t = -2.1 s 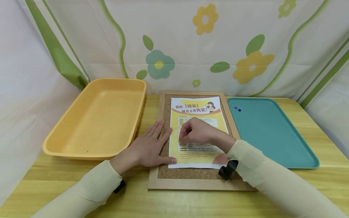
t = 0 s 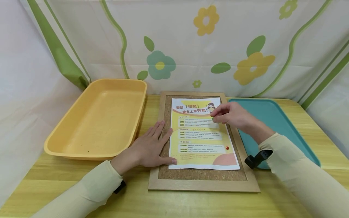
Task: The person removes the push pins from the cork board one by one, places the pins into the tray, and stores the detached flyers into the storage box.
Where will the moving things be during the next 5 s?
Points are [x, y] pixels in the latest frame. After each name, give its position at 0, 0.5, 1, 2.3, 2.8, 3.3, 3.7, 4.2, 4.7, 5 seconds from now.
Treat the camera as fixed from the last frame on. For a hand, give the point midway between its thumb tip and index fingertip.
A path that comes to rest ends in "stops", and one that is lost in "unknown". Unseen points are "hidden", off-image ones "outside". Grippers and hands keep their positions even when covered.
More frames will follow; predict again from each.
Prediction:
green push pin: [212, 118] [220, 115] [227, 114] [241, 114] stops
right hand: [213, 119] [220, 115] [227, 113] [243, 114] stops

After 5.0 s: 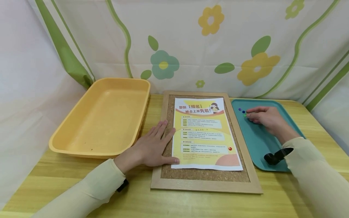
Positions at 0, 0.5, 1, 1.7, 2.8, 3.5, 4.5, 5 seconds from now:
right hand: [246, 113] [242, 115] [236, 123] [231, 137] [231, 150] stops

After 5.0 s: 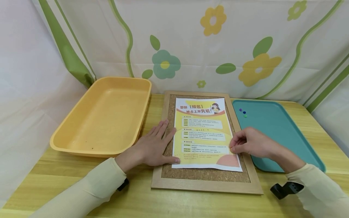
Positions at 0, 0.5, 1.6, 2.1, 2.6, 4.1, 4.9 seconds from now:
right hand: [231, 151] [233, 151] [234, 141] [236, 131] [241, 123] [251, 116] [251, 118]

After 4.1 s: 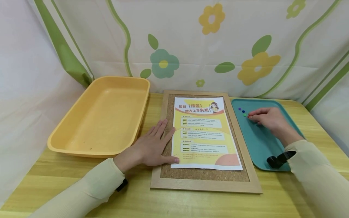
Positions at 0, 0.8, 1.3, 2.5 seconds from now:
right hand: [250, 115] [250, 117] [249, 118] [224, 103]

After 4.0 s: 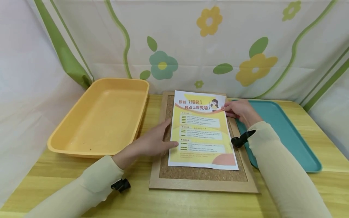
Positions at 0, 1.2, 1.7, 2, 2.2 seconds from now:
left hand: [175, 130] [171, 136] [171, 135] stops

